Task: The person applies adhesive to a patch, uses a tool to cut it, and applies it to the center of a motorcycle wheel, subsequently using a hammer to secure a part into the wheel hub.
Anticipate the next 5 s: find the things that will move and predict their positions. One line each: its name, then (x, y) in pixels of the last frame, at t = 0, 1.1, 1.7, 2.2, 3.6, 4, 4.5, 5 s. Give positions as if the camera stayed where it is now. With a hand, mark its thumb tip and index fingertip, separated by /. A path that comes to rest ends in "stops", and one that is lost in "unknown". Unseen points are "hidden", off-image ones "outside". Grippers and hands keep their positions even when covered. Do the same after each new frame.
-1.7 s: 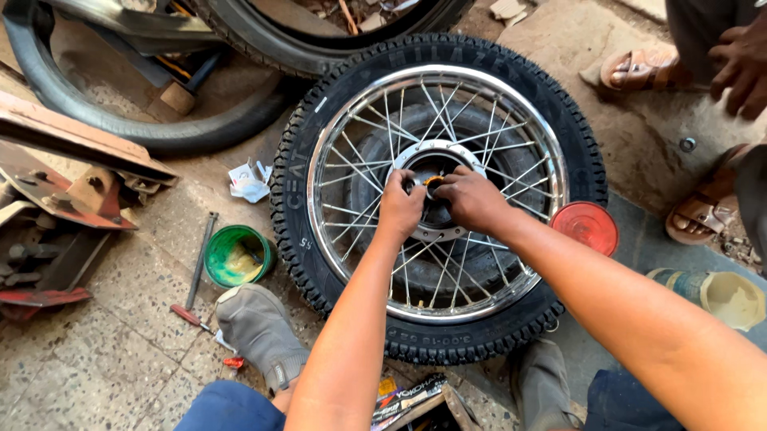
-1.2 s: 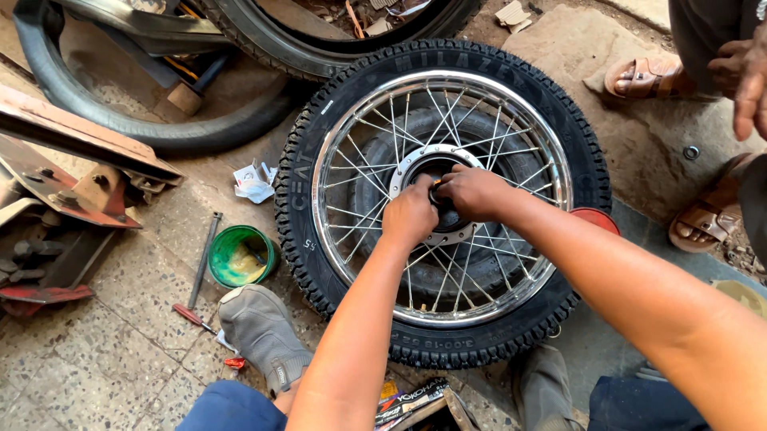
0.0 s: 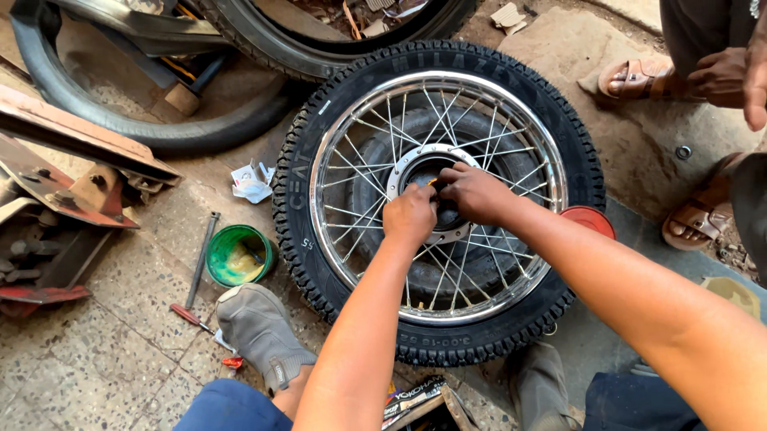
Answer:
left hand: (435, 203)/(433, 195) (431, 203)/(436, 196) (431, 202)/(435, 197) (429, 205)/(434, 201) (429, 190)/(415, 175) (436, 195)/(428, 170) (453, 207)/(443, 176) (451, 198)/(436, 170)
right hand: (448, 206)/(440, 201) (456, 197)/(447, 186) (450, 205)/(444, 200) (445, 209)/(445, 198) (453, 207)/(447, 199) (454, 207)/(444, 199) (457, 202)/(455, 189) (459, 200)/(452, 185)

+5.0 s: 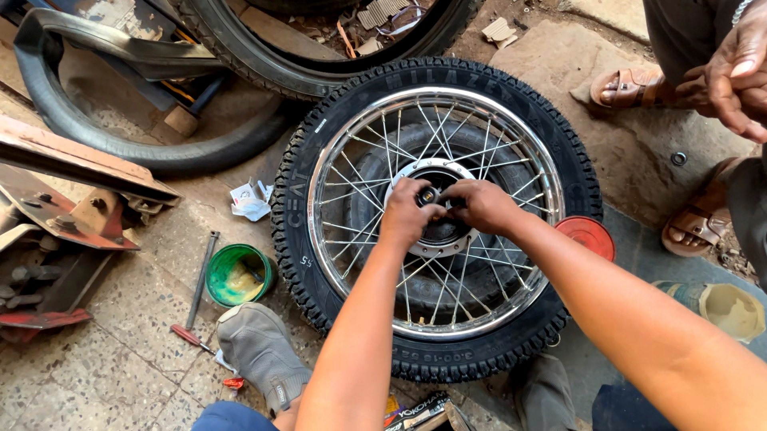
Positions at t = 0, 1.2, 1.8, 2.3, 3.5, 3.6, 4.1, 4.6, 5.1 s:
small metal wheel bearing: (427, 195) (435, 206) hidden hidden (418, 214) (421, 214) (415, 208) (419, 206) (449, 212)
green plastic grease tub: (240, 275) (240, 275) (240, 275) (240, 275) (240, 275) (240, 275) (240, 275) (240, 275) (222, 284)
left hand: (442, 212)/(427, 184) (435, 202)/(430, 194) (423, 199)/(419, 197) (418, 219)/(416, 209) (425, 219)/(417, 209) (426, 220)/(417, 210) (423, 211)/(418, 196) (218, 242)/(221, 236) (207, 265)/(214, 251)
right hand: (451, 213)/(444, 199) (440, 200)/(442, 193) (430, 208)/(437, 193) (423, 220)/(436, 197) (433, 219)/(432, 199) (435, 218)/(434, 200) (436, 211)/(434, 199) (433, 197)/(433, 188) (585, 188)/(582, 174)

